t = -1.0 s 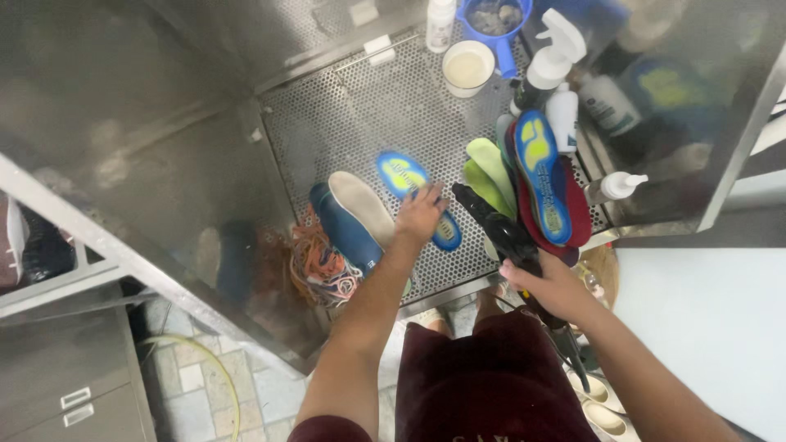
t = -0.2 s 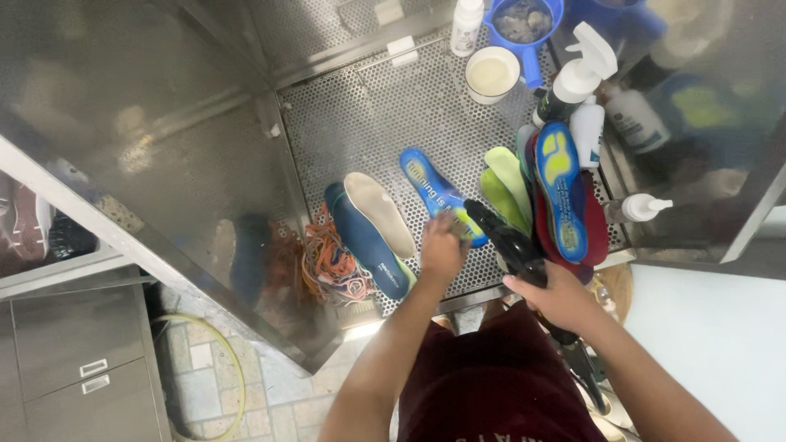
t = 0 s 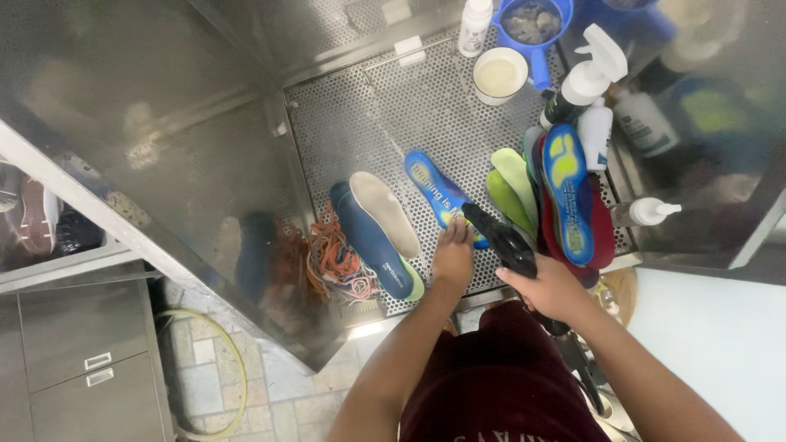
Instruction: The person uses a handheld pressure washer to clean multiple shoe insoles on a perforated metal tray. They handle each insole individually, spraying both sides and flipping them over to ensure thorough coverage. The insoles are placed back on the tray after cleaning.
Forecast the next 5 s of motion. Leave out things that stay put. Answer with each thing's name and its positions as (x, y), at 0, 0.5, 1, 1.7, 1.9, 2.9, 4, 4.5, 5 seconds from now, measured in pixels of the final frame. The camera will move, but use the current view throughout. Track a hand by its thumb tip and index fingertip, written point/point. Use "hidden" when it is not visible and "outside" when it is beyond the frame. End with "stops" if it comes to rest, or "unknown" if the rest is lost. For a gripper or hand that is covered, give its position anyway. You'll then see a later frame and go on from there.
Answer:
black pressure washer gun: (511, 247) (491, 225) (490, 224) (512, 236) (507, 221) (591, 288) (518, 258) (514, 249) (498, 244)
blue and yellow printed insole: (445, 199) (442, 198) (443, 198) (447, 199) (449, 200) (476, 155) (574, 195) stops
beige insole: (386, 214) (386, 214) (386, 214) (386, 214) (386, 214) (386, 214) (417, 185) (417, 188) (413, 192)
left hand: (465, 248)/(467, 224) (469, 248)/(472, 227) (471, 248)/(470, 231) (470, 244)/(471, 229) (471, 246)/(470, 230) (453, 158)/(451, 149) (441, 230)/(433, 209) (464, 251)/(451, 212) (464, 256)/(448, 215)
right hand: (499, 274)/(511, 283) (480, 252)/(489, 255) (483, 253)/(502, 269) (500, 261)/(520, 277) (497, 250)/(515, 267) (590, 346)/(586, 325) (517, 289)/(525, 294) (507, 270)/(525, 289) (489, 268)/(511, 285)

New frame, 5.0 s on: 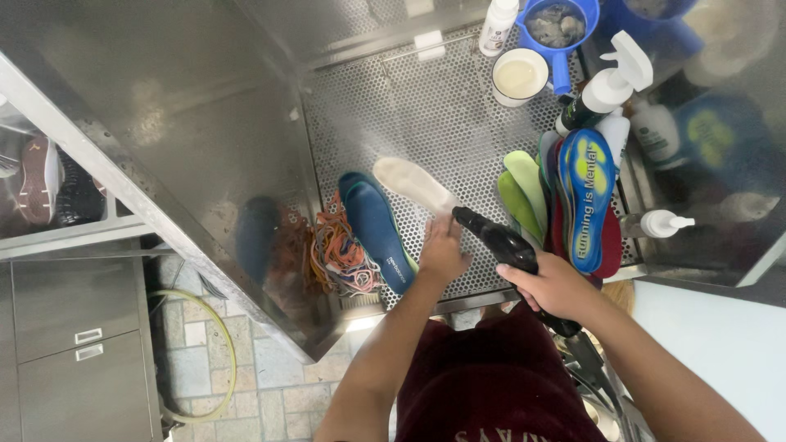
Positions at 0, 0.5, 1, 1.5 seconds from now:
black pressure washer gun: (508, 247) (516, 247) (510, 243) (499, 216)
beige insole: (422, 190) (439, 192) stops
left hand: (469, 256)/(455, 215) (464, 250)/(462, 218) (465, 252)/(466, 224) (465, 252)/(469, 223)
right hand: (499, 270)/(520, 289) (508, 273)/(527, 292) (500, 261)/(521, 284) (490, 237)/(509, 258)

